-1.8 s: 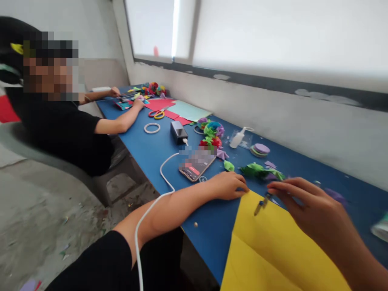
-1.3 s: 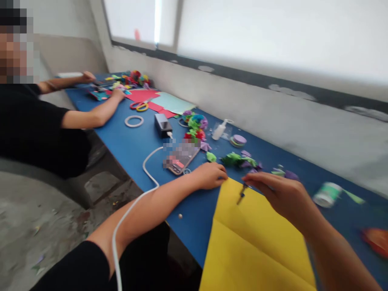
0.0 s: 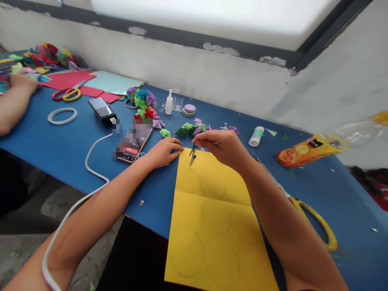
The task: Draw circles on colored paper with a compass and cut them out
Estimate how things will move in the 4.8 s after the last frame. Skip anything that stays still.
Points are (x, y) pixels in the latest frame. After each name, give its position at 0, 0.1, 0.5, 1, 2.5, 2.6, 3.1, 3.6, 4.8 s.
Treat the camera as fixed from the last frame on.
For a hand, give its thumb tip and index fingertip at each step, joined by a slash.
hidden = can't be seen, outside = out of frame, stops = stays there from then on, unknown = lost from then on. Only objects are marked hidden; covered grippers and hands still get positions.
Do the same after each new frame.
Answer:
blue and silver drawing compass: (193, 152) (194, 152) (192, 153) (194, 153) (200, 150) (201, 151) (197, 153) (200, 156) (203, 144)
right hand: (199, 139)/(191, 143) (199, 139)/(191, 144) (198, 140)/(190, 145) (199, 139)/(192, 144) (205, 137)/(211, 148) (205, 139)/(212, 150) (196, 132)/(204, 142) (206, 140)/(218, 151) (216, 132)/(213, 137)

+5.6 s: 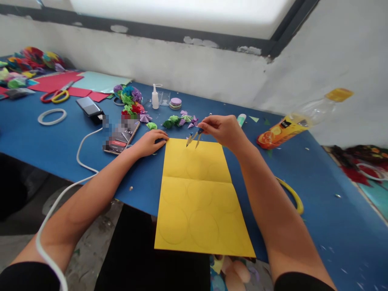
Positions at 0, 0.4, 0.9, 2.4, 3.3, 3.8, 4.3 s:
blue and silver drawing compass: (196, 135) (195, 137) (194, 138) (199, 144) (197, 137) (202, 138) (196, 142)
right hand: (199, 123)/(199, 128) (196, 125)/(197, 130) (196, 128)/(198, 132) (196, 133)/(195, 135) (191, 128)/(199, 131) (188, 132)/(197, 126) (197, 129)/(197, 133)

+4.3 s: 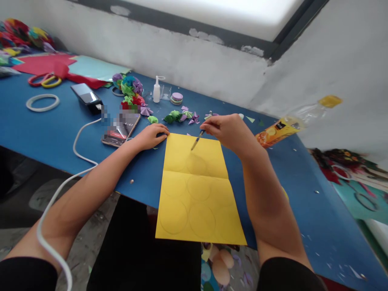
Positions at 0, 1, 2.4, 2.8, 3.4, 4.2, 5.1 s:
blue and silver drawing compass: (198, 138) (210, 136) (197, 130) (209, 131) (227, 131) (221, 137) (221, 139)
right hand: (201, 125)/(200, 130) (223, 125)/(223, 130) (210, 119)/(212, 127) unknown

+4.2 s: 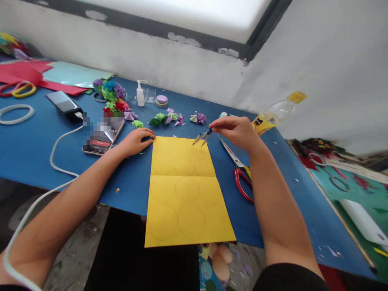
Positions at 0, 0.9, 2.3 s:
right hand: (212, 129)/(209, 127) (211, 131)/(207, 130) (216, 125)/(219, 130)

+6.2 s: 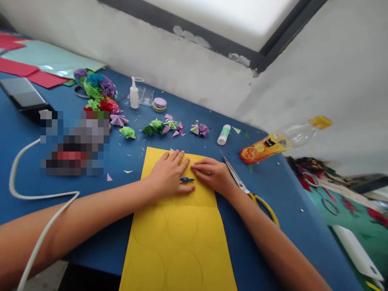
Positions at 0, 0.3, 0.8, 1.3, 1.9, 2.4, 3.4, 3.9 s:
right hand: (196, 165)/(191, 165) (195, 165)/(190, 166) (197, 169)/(190, 169) (198, 173)/(190, 175) (203, 175)/(193, 181) (203, 175)/(193, 179) (201, 165)/(192, 163) (201, 162)/(195, 160)

